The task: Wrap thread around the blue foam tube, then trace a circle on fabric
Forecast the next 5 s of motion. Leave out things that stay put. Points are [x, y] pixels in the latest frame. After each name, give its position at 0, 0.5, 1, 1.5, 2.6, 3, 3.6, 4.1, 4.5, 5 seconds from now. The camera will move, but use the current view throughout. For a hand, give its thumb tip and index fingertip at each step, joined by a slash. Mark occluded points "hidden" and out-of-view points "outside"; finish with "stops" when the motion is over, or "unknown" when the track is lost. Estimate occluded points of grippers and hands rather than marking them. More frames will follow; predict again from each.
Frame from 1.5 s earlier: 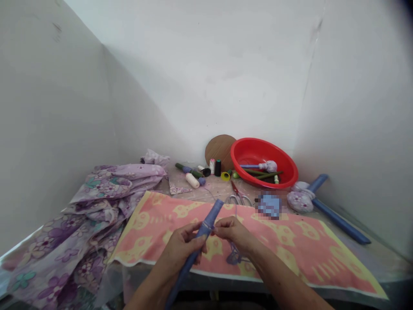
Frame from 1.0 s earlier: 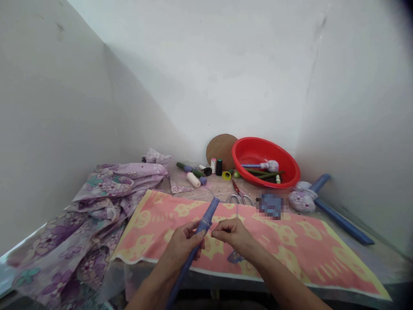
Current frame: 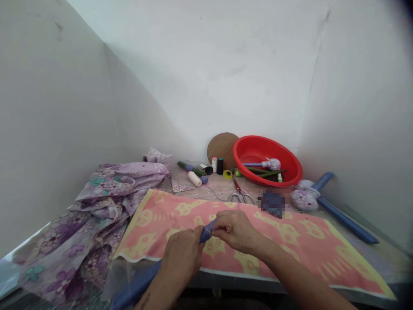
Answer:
blue foam tube: [158, 269] [188, 262] [205, 250] [193, 251] [202, 237] [205, 229] [194, 252] [201, 229] [203, 228] [206, 236]
lilac thread: [213, 231] [251, 249] [245, 247] [236, 245] [229, 250] [229, 252] [230, 246] [211, 232] [210, 233] hidden
left hand: [204, 241]/[205, 234] [213, 266]/[220, 262] [218, 257]/[225, 238] [206, 227]/[211, 224] [212, 235]/[210, 226] [213, 232]/[213, 229] [207, 227]/[208, 231] [209, 231]/[209, 230] [204, 233]/[204, 220] [209, 241]/[205, 235]
right hand: [215, 232]/[211, 235] [217, 239]/[218, 238] [221, 232]/[222, 236] [215, 225]/[217, 230] [212, 227]/[217, 238] [218, 219]/[217, 239] [215, 230]/[216, 239] [216, 231]/[215, 239] [215, 233]/[214, 242] [212, 234]/[212, 238]

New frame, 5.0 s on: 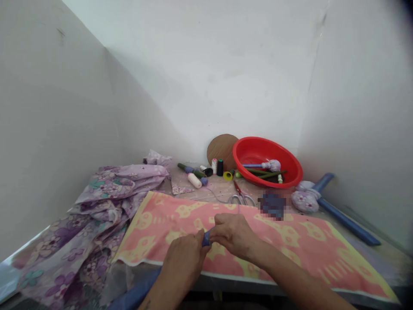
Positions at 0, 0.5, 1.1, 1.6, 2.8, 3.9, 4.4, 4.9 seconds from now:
blue foam tube: [205, 239] [175, 269] [201, 270] [203, 247] [193, 250] [186, 270] [203, 261] [198, 236]
lilac thread: hidden hidden [224, 267] [234, 261] [211, 238] [218, 258] [222, 259] [239, 257]
left hand: [208, 244]/[205, 238] [209, 259]/[208, 262] [221, 282]/[218, 287] [215, 250]/[214, 240] [208, 235]/[206, 232] [213, 274]/[211, 269] [219, 270]/[219, 251] [208, 238]/[207, 228]
right hand: [212, 237]/[211, 241] [213, 240]/[212, 242] [220, 255]/[220, 253] [214, 234]/[221, 239] [214, 239]/[214, 250] [213, 247]/[215, 248] [220, 242]/[220, 245] [223, 234]/[219, 233]

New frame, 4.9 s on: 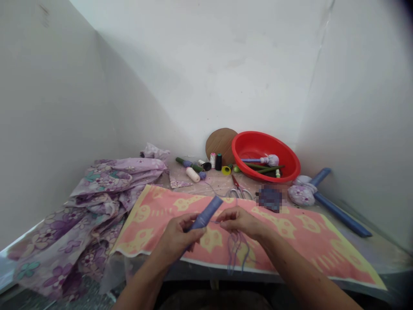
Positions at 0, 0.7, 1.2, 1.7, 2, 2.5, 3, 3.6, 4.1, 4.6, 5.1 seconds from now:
blue foam tube: [196, 228] [188, 245] [188, 248] [193, 229] [195, 232] [172, 264] [187, 262] [198, 241] [195, 234] [192, 229] [199, 238]
lilac thread: [236, 248] [257, 229] [256, 228] [256, 229] [256, 228] [256, 229] [253, 242] [256, 228] [254, 229] [255, 232] [255, 237]
left hand: [205, 230]/[204, 220] [204, 225]/[206, 225] [203, 225]/[206, 227] [204, 231]/[203, 223] [202, 236]/[201, 231] [208, 259]/[210, 255] [212, 268]/[211, 266] [214, 243]/[212, 227] [208, 231]/[209, 225] [202, 230]/[201, 221] [203, 240]/[201, 240]
right hand: [221, 226]/[216, 225] [208, 225]/[200, 220] [211, 227]/[209, 236] [210, 233]/[210, 243] [211, 231]/[209, 238] [208, 231]/[209, 237] [213, 237]/[215, 238] [214, 227]/[219, 231] [211, 228]/[212, 235] [212, 236]/[214, 248] [210, 231]/[211, 235]

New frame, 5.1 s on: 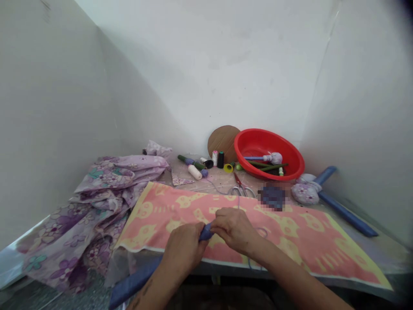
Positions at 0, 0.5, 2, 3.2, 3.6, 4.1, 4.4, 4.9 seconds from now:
blue foam tube: [201, 234] [175, 259] [201, 233] [198, 228] [200, 233] [184, 258] [202, 251] [195, 249]
lilac thread: [258, 234] [255, 256] [240, 210] [239, 209] [239, 206] [254, 256] [255, 257] [240, 207]
left hand: [206, 236]/[203, 237] [209, 255]/[210, 249] [217, 233]/[214, 219] [209, 227]/[210, 220] [207, 236]/[206, 232] [212, 262]/[215, 256] [221, 264]/[219, 261] [212, 225]/[210, 218]
right hand: [213, 228]/[214, 232] [212, 233]/[214, 237] [215, 224]/[218, 226] [217, 226]/[217, 236] [216, 227]/[215, 231] [214, 235]/[216, 237] [221, 236]/[220, 236] [216, 215]/[219, 226]

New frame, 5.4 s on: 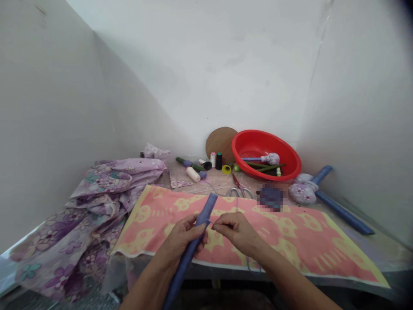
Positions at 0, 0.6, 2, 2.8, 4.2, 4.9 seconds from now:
blue foam tube: [190, 251] [191, 249] [195, 233] [176, 264] [195, 243] [190, 241]
lilac thread: [237, 208] [237, 210] [236, 212] [250, 259] [243, 216] [240, 211]
left hand: [206, 225]/[206, 224] [209, 226]/[207, 227] [208, 230]/[207, 229] [209, 259]/[212, 251] [209, 223]/[207, 218] [205, 224]/[205, 223]

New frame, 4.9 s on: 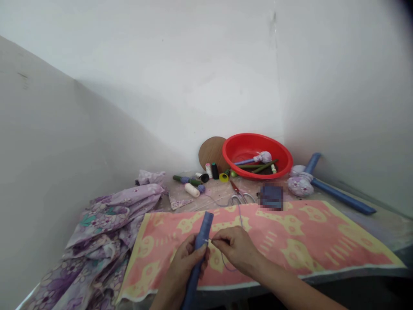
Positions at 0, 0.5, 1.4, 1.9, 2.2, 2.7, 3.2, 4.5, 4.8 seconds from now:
blue foam tube: [196, 269] [198, 252] [204, 270] [197, 277] [195, 276] [192, 276] [198, 253] [204, 266] [198, 277]
left hand: [208, 245]/[208, 243] [203, 251]/[204, 247] [218, 279]/[221, 261] [209, 253]/[208, 236] [206, 252]/[208, 242] [205, 251]/[206, 245] [209, 251]/[206, 235] [216, 262]/[214, 248] [211, 254]/[208, 242]

